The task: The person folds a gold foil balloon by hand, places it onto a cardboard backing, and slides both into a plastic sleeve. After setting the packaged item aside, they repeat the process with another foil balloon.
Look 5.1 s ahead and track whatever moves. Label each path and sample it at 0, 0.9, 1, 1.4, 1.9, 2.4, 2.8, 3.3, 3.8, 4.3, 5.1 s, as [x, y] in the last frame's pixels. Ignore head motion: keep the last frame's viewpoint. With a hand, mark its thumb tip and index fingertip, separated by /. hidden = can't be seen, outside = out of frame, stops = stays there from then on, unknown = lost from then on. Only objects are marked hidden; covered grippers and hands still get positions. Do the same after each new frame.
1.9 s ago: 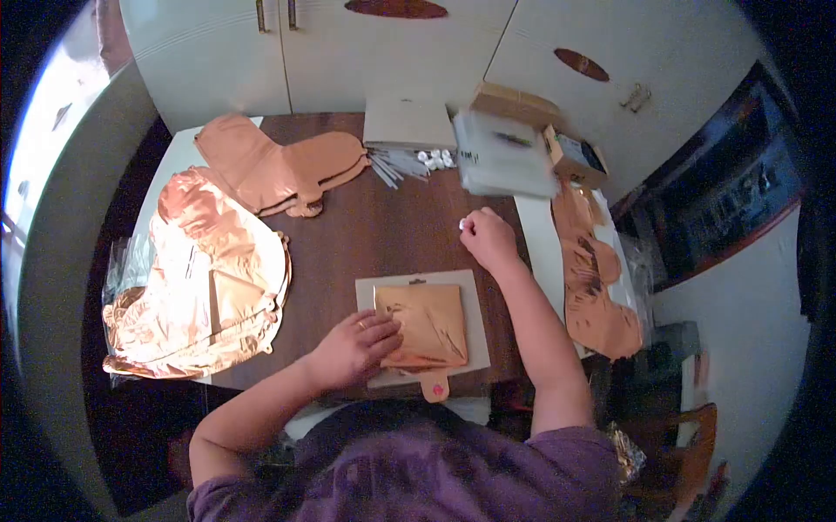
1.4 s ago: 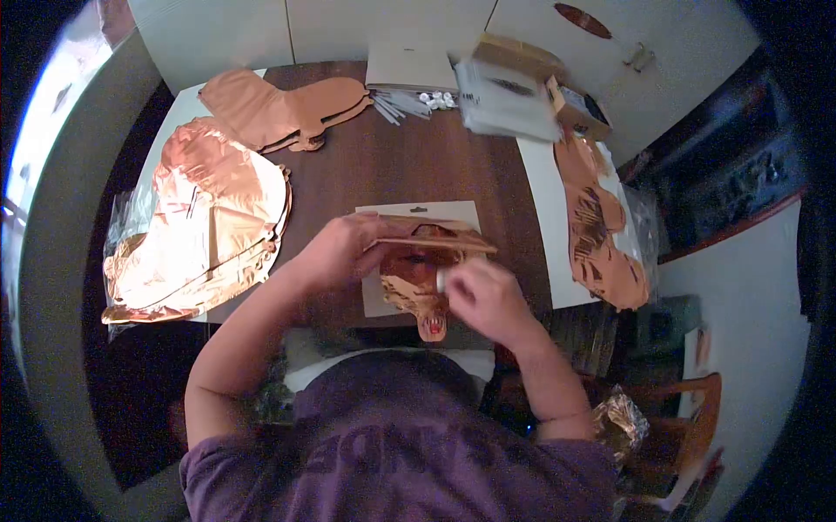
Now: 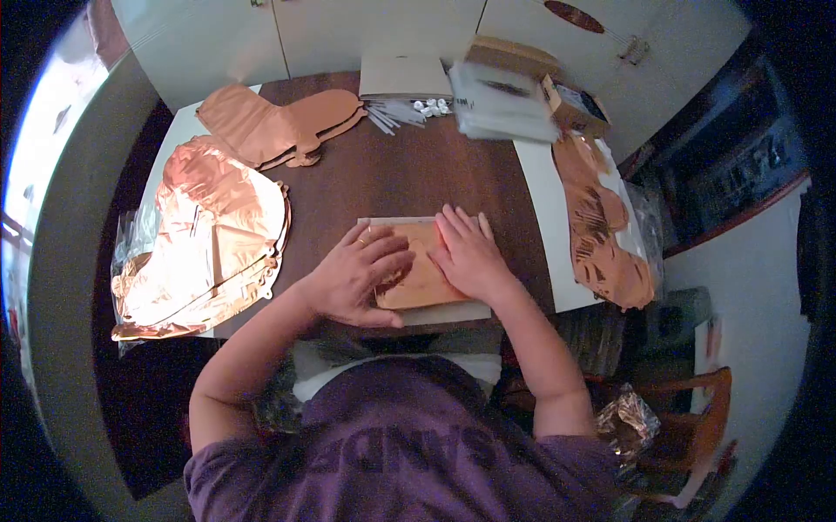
folded gold foil balloon: [421, 268] [436, 310] [444, 314] [470, 298] [522, 263] [555, 271] [483, 329] [458, 346] [455, 337] [462, 327] [442, 314]
cardboard backing card: [425, 270] [428, 308] [435, 311] [472, 291] [519, 260] [548, 267] [477, 325] [450, 341] [448, 334] [459, 321] [445, 307]
clear plastic sleeve: hidden hidden hidden hidden [506, 105] [509, 108] [437, 217] [429, 228] [436, 234] [424, 233] [420, 240]
left hand: [399, 321]/[410, 255] [432, 350]/[413, 278] [442, 355]/[424, 282] [464, 291]/[445, 225] [495, 110]/[489, 105] [475, 125]/[479, 122] [417, 256]/[416, 233] [412, 258]/[409, 242] [414, 261]/[410, 250] [413, 280]/[406, 273] [410, 307]/[418, 291]
right hand: [436, 244]/[445, 215] [516, 338]/[514, 345] [485, 362]/[478, 360] [495, 320]/[488, 311] [552, 282]/[537, 288] [583, 288]/[581, 263] [518, 332]/[509, 316] [493, 340]/[477, 331] [495, 334]/[479, 319] [495, 331]/[484, 313] [465, 336]/[465, 330]

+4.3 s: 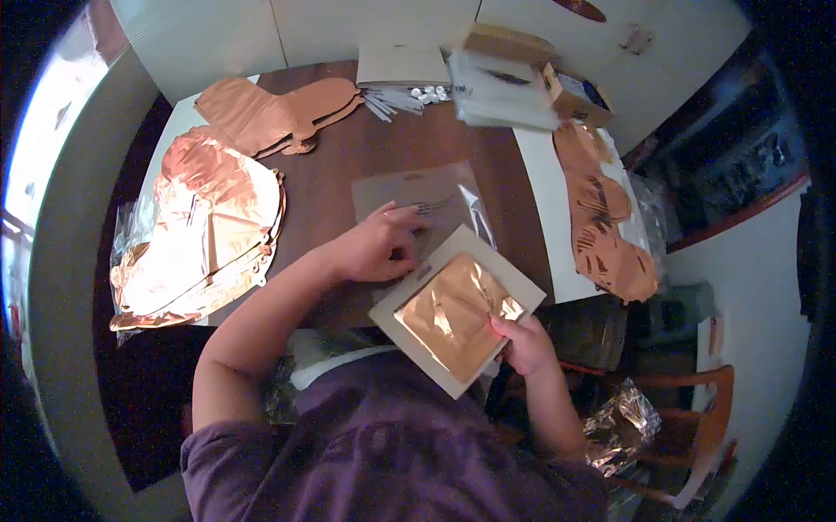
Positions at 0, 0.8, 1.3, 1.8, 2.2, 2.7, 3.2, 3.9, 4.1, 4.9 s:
folded gold foil balloon: [460, 316] [439, 303] [404, 317] [409, 370] [403, 346] [385, 301] [389, 278] [392, 256] stops
cardboard backing card: [457, 311] [443, 295] [407, 308] [409, 361] [404, 337] [386, 293] [391, 269] [392, 254] stops
clear plastic sleeve: [421, 219] [416, 226] [399, 248] [413, 309] [404, 337] [386, 296] [391, 275] [392, 258] stops
left hand: [409, 268]/[402, 260] [405, 294]/[413, 278] [365, 303]/[369, 286] [350, 315]/[378, 330] [351, 393]/[356, 360] [368, 358]/[373, 349] [344, 355]/[325, 351] [391, 311]/[395, 262] [388, 311]/[391, 261] [383, 313]/[389, 280]
right hand: [494, 321]/[483, 303] [463, 326]/[463, 320] [428, 349]/[425, 338] [481, 312]/[464, 309] [471, 371]/[471, 353] [415, 352]/[415, 325] [428, 327]/[440, 297] [462, 301]/[457, 274] [453, 180]/[456, 180] [399, 112]/[402, 110]

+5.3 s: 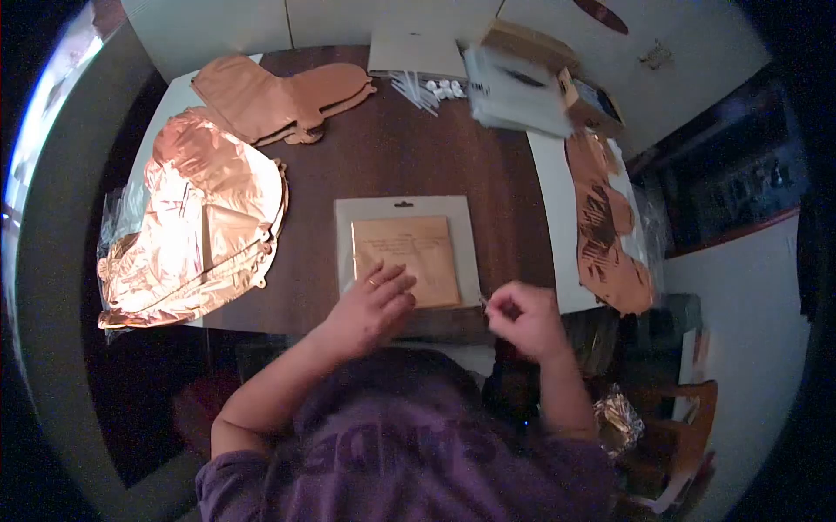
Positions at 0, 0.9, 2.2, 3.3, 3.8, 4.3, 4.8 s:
translucent plastic straw: [483, 301] [451, 321] hidden hidden hidden hidden hidden
left hand: [407, 314]/[411, 297] [409, 315]/[413, 304] [439, 349]/[464, 311] [421, 351]/[436, 338] [261, 410]/[252, 407] [251, 386]/[244, 387] [250, 395]/[250, 398]
right hand: [488, 309]/[494, 300] [465, 337]/[474, 332] [483, 330]/[489, 322] [469, 334]/[478, 328] [464, 331]/[472, 329] [489, 336]/[498, 329] [492, 337]/[497, 318]

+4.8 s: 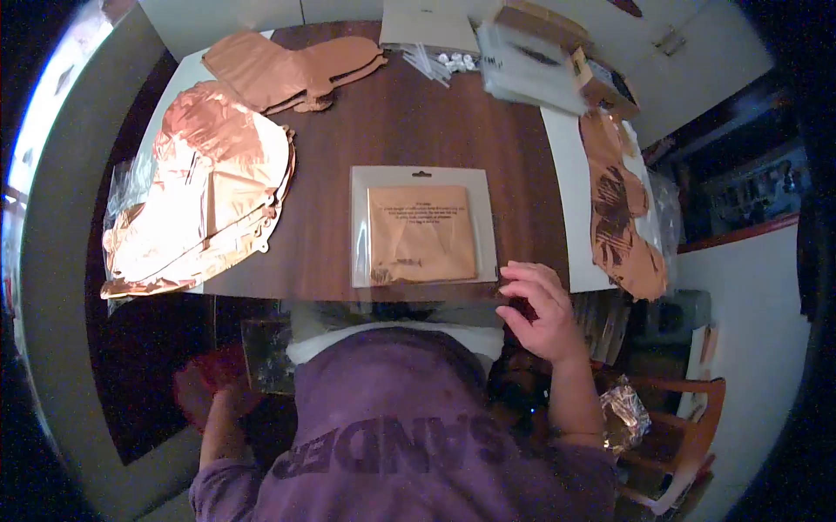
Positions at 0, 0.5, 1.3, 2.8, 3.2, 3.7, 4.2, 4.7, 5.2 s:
left hand: [253, 370]/[252, 374] [343, 346]/[340, 323] [387, 312]/[401, 279] [350, 349]/[364, 334] [198, 246]/[189, 227] [205, 258]/[204, 235] [166, 273]/[159, 260] [150, 247]/[151, 249] [147, 233]/[144, 240]
right hand: [501, 309]/[507, 288] [473, 307]/[468, 278] [471, 287]/[495, 261] [585, 278]/[589, 277] [500, 336]/[503, 336] [259, 218]/[250, 194] [241, 208]/[248, 200] [172, 250]/[173, 231] [171, 238]/[145, 219]

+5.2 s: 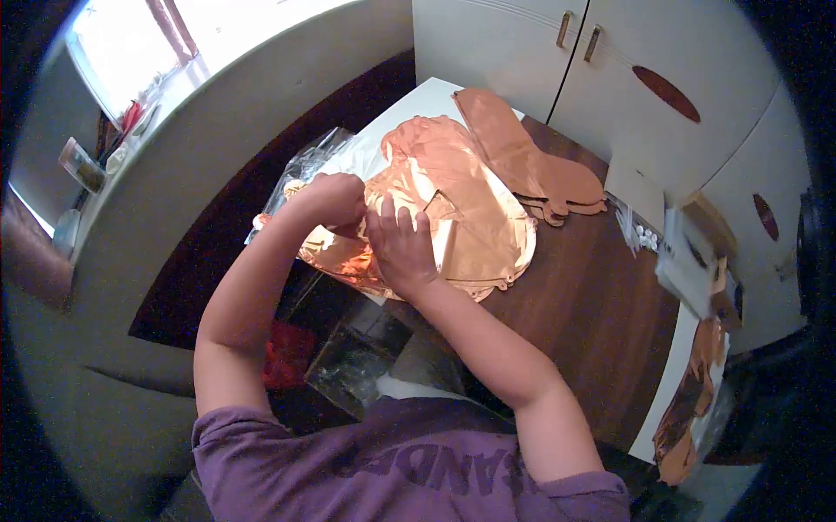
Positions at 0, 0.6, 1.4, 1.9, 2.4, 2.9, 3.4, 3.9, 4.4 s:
gold foil letter A balloon: [428, 211] [429, 210] [415, 208] [596, 149] [611, 344] [615, 344] [552, 315] stops
gold foil balloon with red valve: [690, 401] [690, 401] [690, 401] [690, 401] [690, 401] [690, 401] [694, 399] [684, 390] [725, 456]
left hand: [355, 214]/[343, 215] [365, 178]/[360, 174] [372, 237]/[364, 224] [394, 236]/[373, 227] [546, 275]/[561, 251] [570, 372]/[578, 340] [601, 336]/[619, 306] [657, 350]/[667, 336] [683, 394]/[698, 359]
right hand: [379, 238]/[372, 206] [398, 221]/[399, 222] [432, 184]/[438, 197] [647, 174]/[648, 167] [573, 426]/[561, 415] [628, 386]/[645, 361] [705, 351]/[706, 353] [701, 352]/[703, 356] unknown

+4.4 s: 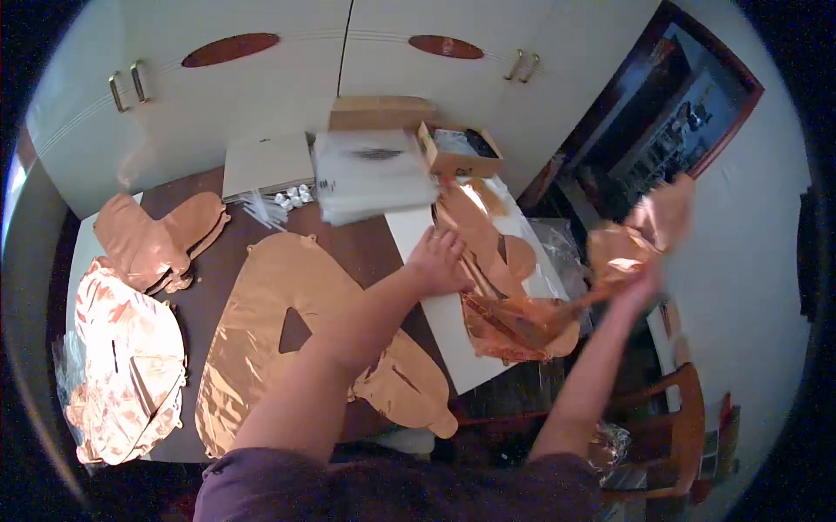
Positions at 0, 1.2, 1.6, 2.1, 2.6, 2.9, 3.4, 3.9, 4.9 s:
gold foil balloon with red valve: [607, 268] [281, 353] [286, 350] [272, 347] stops
bent gold foil letter balloon: [157, 238] [157, 238] [157, 238] [157, 238] [152, 234] [148, 233] [151, 232] [149, 230] [111, 193]
left hand: [472, 286]/[461, 240] [231, 407]/[218, 368] [232, 409]/[217, 369] [169, 269]/[164, 252] [169, 266]/[169, 258] [168, 260]/[167, 259] [167, 254]/[171, 248] [171, 257]/[169, 253] [83, 212]/[89, 195]
right hand: [653, 260]/[650, 256] [257, 274]/[269, 267] [290, 304]/[286, 272] [207, 279]/[201, 264] [188, 261]/[189, 255] [173, 248]/[174, 242] [179, 256]/[183, 252] [164, 242]/[169, 238] [120, 218]/[102, 151]

